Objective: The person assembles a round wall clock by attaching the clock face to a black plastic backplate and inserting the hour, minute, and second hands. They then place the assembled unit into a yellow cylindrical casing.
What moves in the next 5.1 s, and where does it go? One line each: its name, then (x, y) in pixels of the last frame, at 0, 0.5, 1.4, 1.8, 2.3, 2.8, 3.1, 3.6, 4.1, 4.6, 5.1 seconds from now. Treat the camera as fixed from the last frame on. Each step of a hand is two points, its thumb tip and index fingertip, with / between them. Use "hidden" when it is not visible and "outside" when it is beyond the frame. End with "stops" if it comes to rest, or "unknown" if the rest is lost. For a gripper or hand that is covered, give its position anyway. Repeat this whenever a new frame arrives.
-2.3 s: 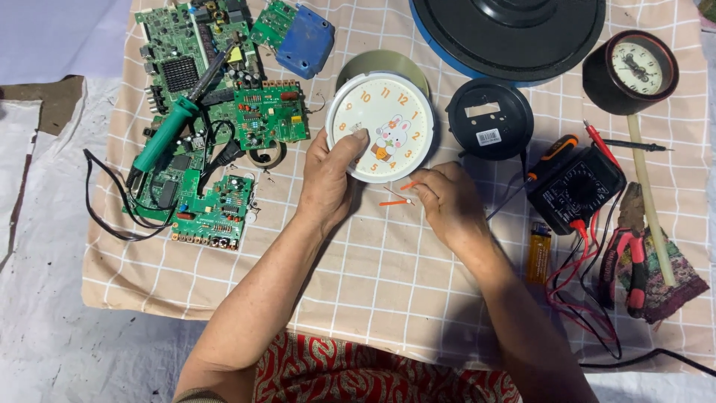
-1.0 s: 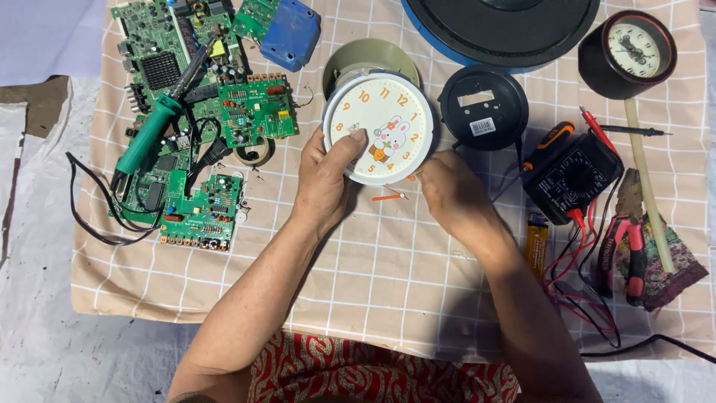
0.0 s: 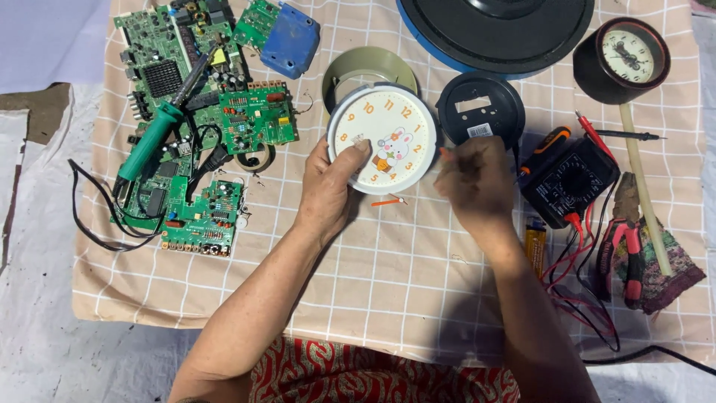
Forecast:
white clock face with rabbit picture: (381, 140) (396, 151) (402, 156) (406, 160) (411, 166) (414, 167) (413, 168) (413, 167) (411, 169) (415, 174) (417, 178)
short orange hour hand: (443, 152) (438, 155) (428, 161) (419, 167) (420, 170) (420, 172) (418, 173) (419, 171) (422, 173) (423, 176) hidden
left hand: (365, 147)/(362, 136) (382, 158)/(378, 144) (395, 169)/(384, 142) (401, 175)/(386, 143) (407, 179)/(388, 146) (410, 182)/(390, 145) (411, 182)/(393, 147) (409, 180)/(393, 150) (409, 179)/(391, 149) (409, 185)/(394, 145) (408, 189)/(397, 148)
right hand: (441, 168)/(459, 159) (488, 145)/(480, 130) (443, 170)/(446, 168) (435, 166)/(438, 163) (428, 170)/(433, 165) (431, 172)/(435, 168) (431, 171)/(436, 164) (422, 174)/(469, 135) (417, 182)/(461, 136) (408, 183)/(448, 146) (415, 186)/(453, 152)

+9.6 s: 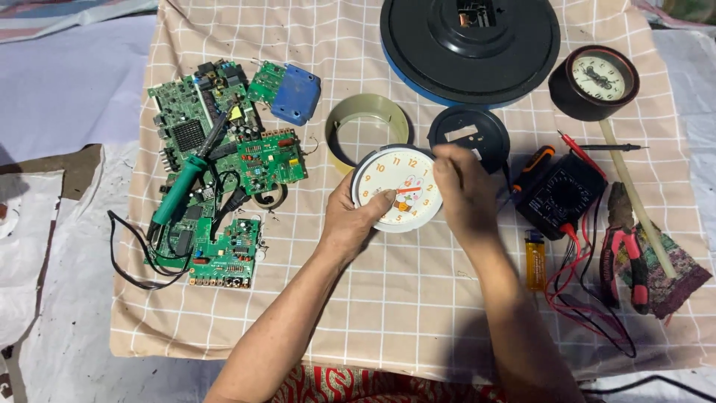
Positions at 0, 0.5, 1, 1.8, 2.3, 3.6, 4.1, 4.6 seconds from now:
right hand: (432, 160)/(434, 148) (399, 199)/(412, 160) (403, 199)/(421, 158) (407, 202)/(423, 168) (409, 199)/(425, 166) (410, 202)/(425, 170) stops

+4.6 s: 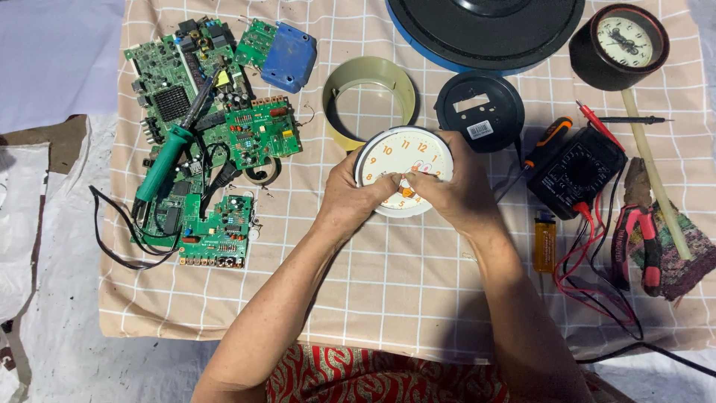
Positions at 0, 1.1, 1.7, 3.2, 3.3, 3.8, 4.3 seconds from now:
white clock face with rabbit picture: (404, 171) (407, 169) (377, 148) (352, 140) (352, 142) stops
short orange hour hand: hidden (416, 167) (388, 149) (363, 140) (362, 142) (368, 143) (368, 145)
orange minute hand with thin second hand: hidden hidden (394, 205) hidden hidden hidden (378, 208)
left hand: (400, 183)/(389, 156) (372, 148)/(389, 151) (342, 132)/(359, 134) (306, 125)/(333, 122) (306, 125)/(334, 122) (310, 126)/(338, 122) (312, 127)/(340, 126)
right hand: (407, 182)/(424, 147) (412, 172)/(432, 120) (457, 139)/(448, 125) (379, 208)/(376, 194) (379, 205)/(378, 197) (379, 216)/(379, 210) (386, 211)/(393, 212)

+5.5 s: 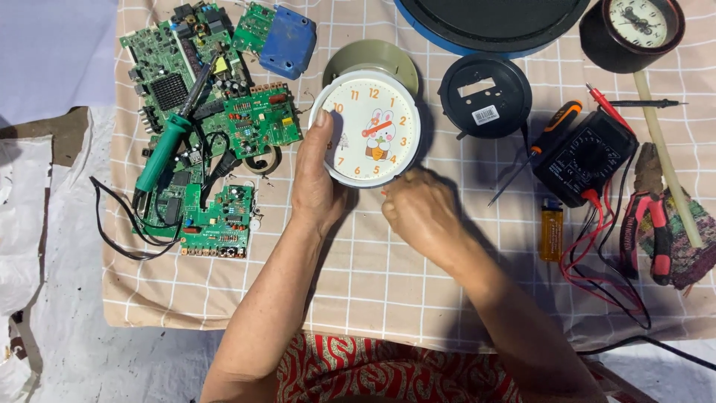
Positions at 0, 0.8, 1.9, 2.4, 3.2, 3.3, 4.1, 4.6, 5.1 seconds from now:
white clock face with rabbit picture: (364, 128) (369, 129) (371, 131) (371, 130) (376, 132) (376, 132) (376, 130) (384, 139) (415, 159)
short orange hour hand: (377, 129) (381, 127) (383, 131) (384, 131) (388, 132) (388, 132) (388, 131) (396, 138) (427, 159)
orange minute hand with thin second hand: (386, 191) (389, 192) (450, 156) (424, 209) (424, 212) (425, 211) (429, 197) (499, 144) (473, 147)
left hand: (318, 109)/(348, 105) (322, 110)/(351, 107) (322, 113)/(351, 112) (323, 114)/(351, 112) (328, 113)/(357, 111) (328, 113)/(357, 112) (327, 113)/(356, 110) (346, 130)/(369, 120) (388, 151)/(397, 142)
right hand: (390, 200)/(397, 199) (396, 200)/(395, 196) (450, 172)/(441, 161) (443, 192)/(431, 187) (430, 208)/(427, 209) (431, 210)/(426, 208) (442, 198)/(440, 203) (505, 138)/(508, 129) (490, 159)/(493, 139)

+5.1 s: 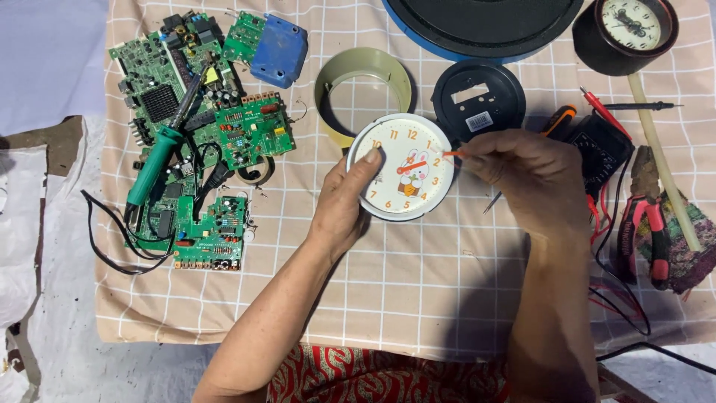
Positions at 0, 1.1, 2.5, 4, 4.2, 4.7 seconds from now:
orange minute hand with thin second hand: (452, 154) (415, 166) (409, 169) stops
left hand: (372, 160)/(383, 151) (398, 177)/(385, 149) (391, 164)/(383, 152) stops
right hand: (473, 165)/(475, 146) (439, 168)/(433, 163) (427, 179)/(422, 176) (423, 183)/(415, 180) stops

